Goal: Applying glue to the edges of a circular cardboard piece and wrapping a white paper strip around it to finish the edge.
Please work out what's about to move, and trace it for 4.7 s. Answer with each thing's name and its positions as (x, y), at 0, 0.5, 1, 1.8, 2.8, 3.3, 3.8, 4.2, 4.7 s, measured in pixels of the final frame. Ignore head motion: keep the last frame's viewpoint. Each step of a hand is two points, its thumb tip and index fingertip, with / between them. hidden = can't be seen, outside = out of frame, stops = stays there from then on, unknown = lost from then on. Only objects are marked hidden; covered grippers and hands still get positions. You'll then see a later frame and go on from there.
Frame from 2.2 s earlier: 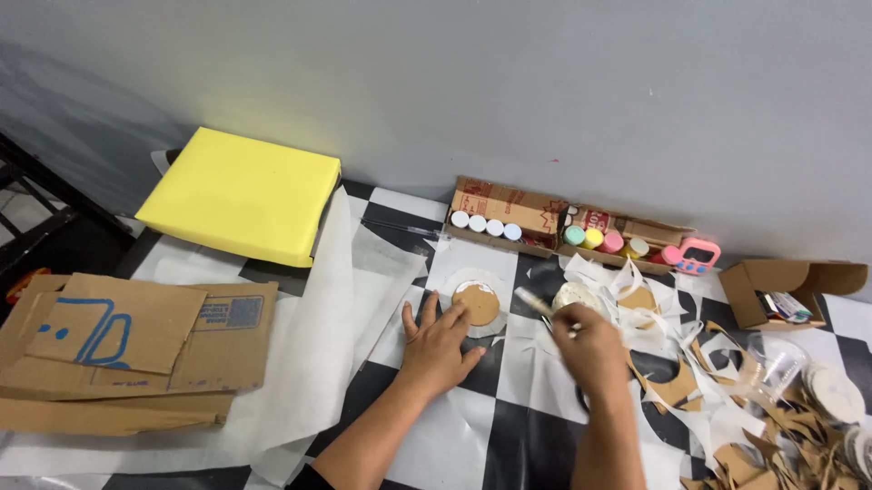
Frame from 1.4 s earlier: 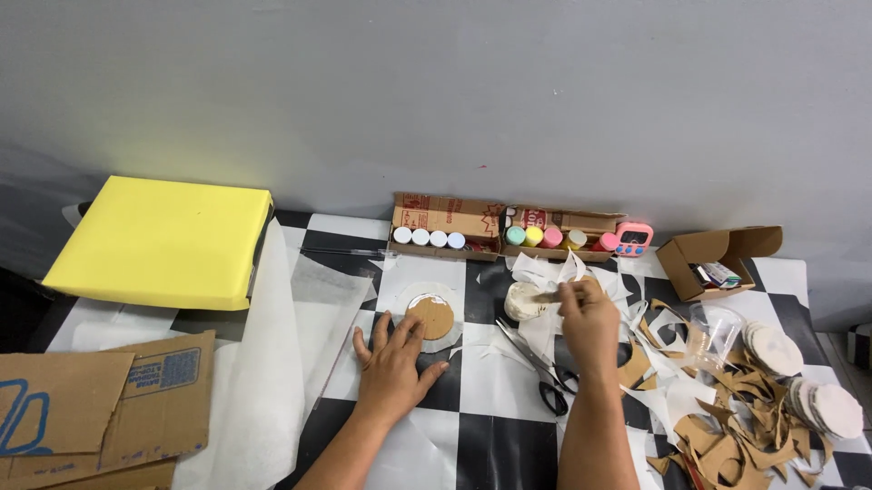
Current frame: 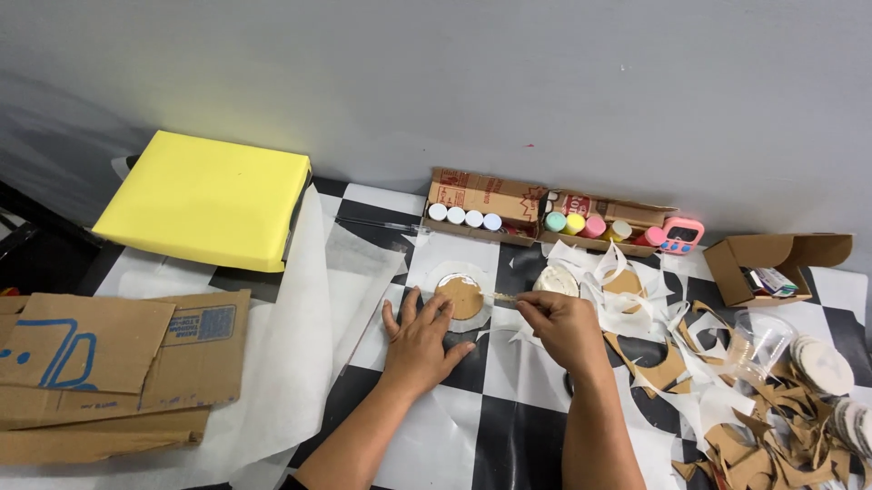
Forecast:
wooden glue spreader stick: (507, 297) (501, 316) (543, 288) (573, 287) (569, 290) (583, 295) (570, 290) (512, 301) (505, 291)
left hand: (470, 346)/(448, 310) (470, 345)/(449, 311) (468, 345)/(448, 311) (469, 345)/(446, 311) (470, 345)/(448, 312) (470, 345)/(448, 312) (463, 342)/(446, 311) (452, 338)/(446, 310) (453, 337)/(448, 309)
right hand: (523, 307)/(516, 298) (516, 339)/(514, 331) (557, 309)/(555, 301) (581, 287)/(584, 281) (580, 290)/(574, 289) (606, 291)/(602, 292) (601, 284)/(602, 286) (535, 295)/(526, 296) (525, 292)/(519, 288)

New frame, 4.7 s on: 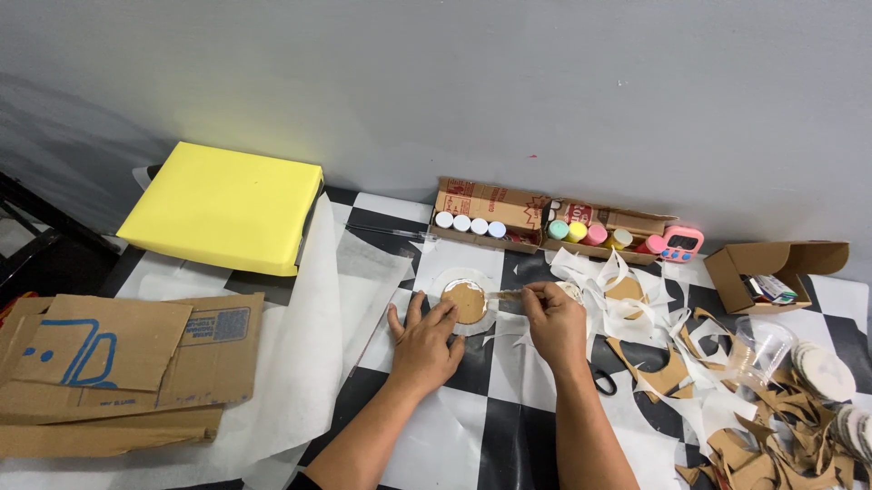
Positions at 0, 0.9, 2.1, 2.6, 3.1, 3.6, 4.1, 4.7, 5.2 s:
wooden glue spreader stick: (510, 294) (499, 291) (499, 298) (501, 322) (505, 321) (497, 320) (494, 321) (490, 320) (563, 305)
left hand: (459, 339)/(454, 312) (459, 338)/(452, 313) (455, 337)/(451, 302) (447, 337)/(442, 284) (448, 337)/(439, 283) (448, 338)/(436, 282) (447, 338)/(436, 281) (445, 339)/(436, 281) (449, 342)/(447, 293)
right hand: (529, 295)/(523, 292) (520, 299)/(515, 292) (509, 310)/(504, 303) (517, 332)/(506, 322) (529, 337)/(525, 328) (523, 332)/(507, 318) (530, 333)/(517, 321) (514, 333)/(502, 320) (570, 319)/(565, 309)

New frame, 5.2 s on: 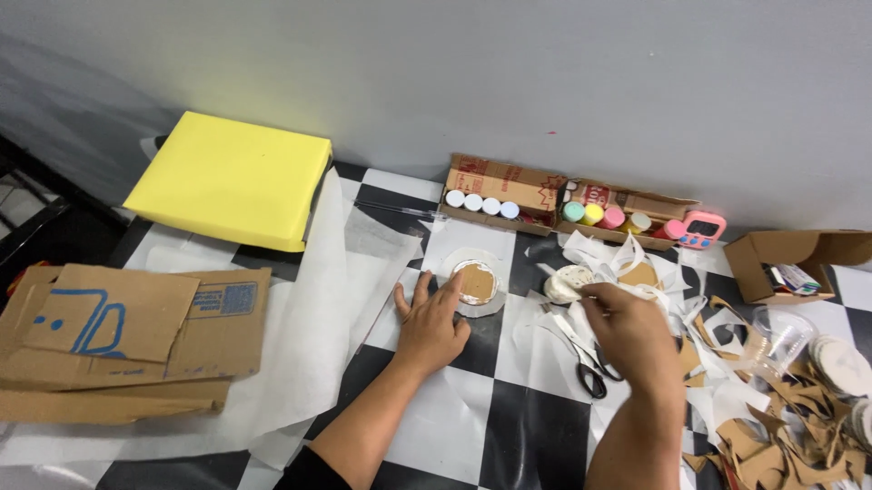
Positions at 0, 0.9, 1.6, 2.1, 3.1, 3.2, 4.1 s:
wooden glue spreader stick: (576, 290) (587, 277) (586, 281) (587, 277) (485, 283) (485, 281) (495, 275)
left hand: (457, 325)/(457, 274) (463, 319)/(458, 279) (461, 315)/(453, 275) (432, 299)/(434, 280) (453, 315)/(459, 296) stops
right hand: (583, 304)/(578, 294) (590, 279)/(592, 278) (597, 277)/(598, 270) (622, 269)/(623, 261) (507, 277)/(508, 273) stops

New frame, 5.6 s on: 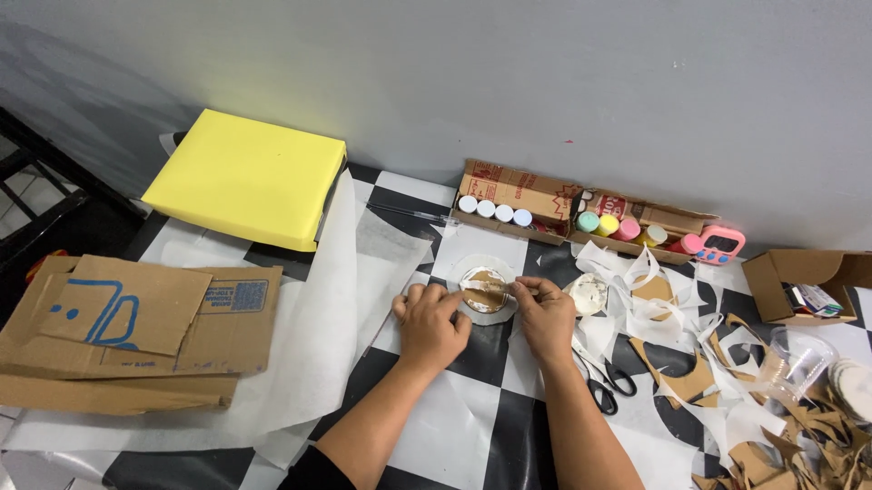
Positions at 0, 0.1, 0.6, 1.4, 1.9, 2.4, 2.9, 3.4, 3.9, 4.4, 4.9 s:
wooden glue spreader stick: (496, 287) (497, 288) (495, 289) (501, 297) (500, 297) (517, 306) (504, 304) (524, 304) (516, 306) stops
left hand: (456, 315)/(464, 297) (446, 305)/(454, 288) (481, 275)/(470, 228) (479, 282)/(472, 231) (479, 280)/(473, 230) (479, 281)/(474, 230) (479, 280)/(474, 229) (478, 282)/(473, 230) (480, 283)/(474, 230) (481, 282)/(474, 230) (479, 292)/(476, 231)
right hand: (517, 284)/(518, 279) (517, 285)/(518, 280) (515, 285)/(516, 279) (517, 291)/(521, 282) (517, 293)/(521, 284) (530, 303)/(531, 292) (517, 301)/(519, 293) (540, 301)/(540, 292) (528, 303)/(529, 293) (520, 303)/(522, 293) (520, 306)/(520, 293)

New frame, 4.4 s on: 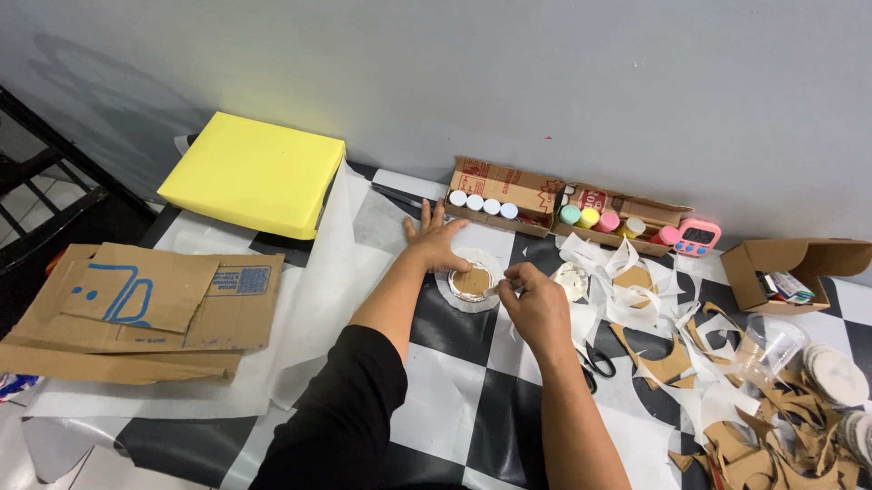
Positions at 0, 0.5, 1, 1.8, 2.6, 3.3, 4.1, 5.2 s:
wooden glue spreader stick: (496, 290) (496, 288) (486, 288) (501, 284) (500, 267) (497, 264) (504, 272) (586, 280)
right hand: (505, 286)/(506, 277) (505, 288)/(505, 276) (492, 290)/(492, 283) (512, 282)/(513, 276) (507, 274)/(509, 269) (506, 272)/(505, 267) (511, 275)/(513, 271) (586, 286)/(591, 273)

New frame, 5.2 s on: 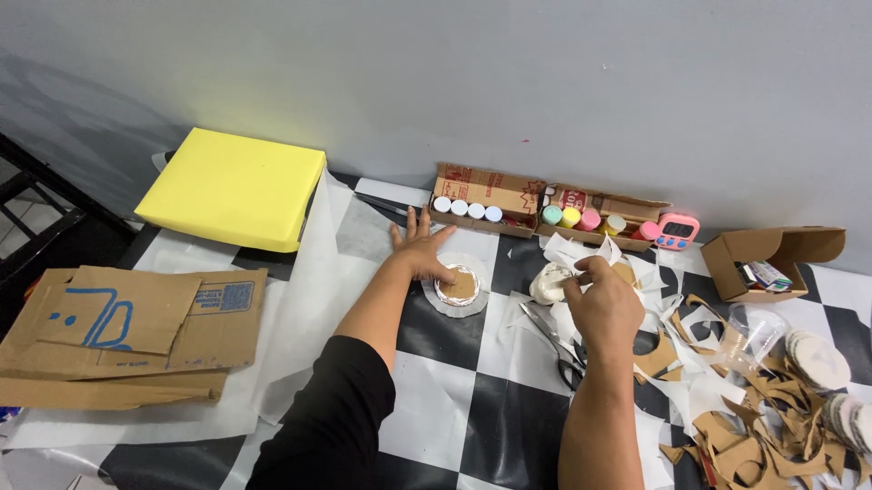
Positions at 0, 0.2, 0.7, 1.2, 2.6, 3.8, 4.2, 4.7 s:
brown cardboard disc: (458, 284) (458, 284) (458, 284) (455, 280) (461, 314) stops
round white paper piece: (458, 286) (458, 286) (458, 286) (455, 284) (462, 317) stops
left hand: (455, 283)/(452, 227) (455, 286)/(453, 226) (453, 283)/(452, 226) (453, 282)/(452, 226) (454, 316)/(445, 257) stops
right hand: (572, 284)/(577, 271) (571, 275)/(583, 263) (474, 349)/(474, 345) (475, 355)/(479, 351) (477, 419)/(488, 417) (441, 409)/(459, 368) (440, 405)/(458, 364) (447, 394)/(470, 372)

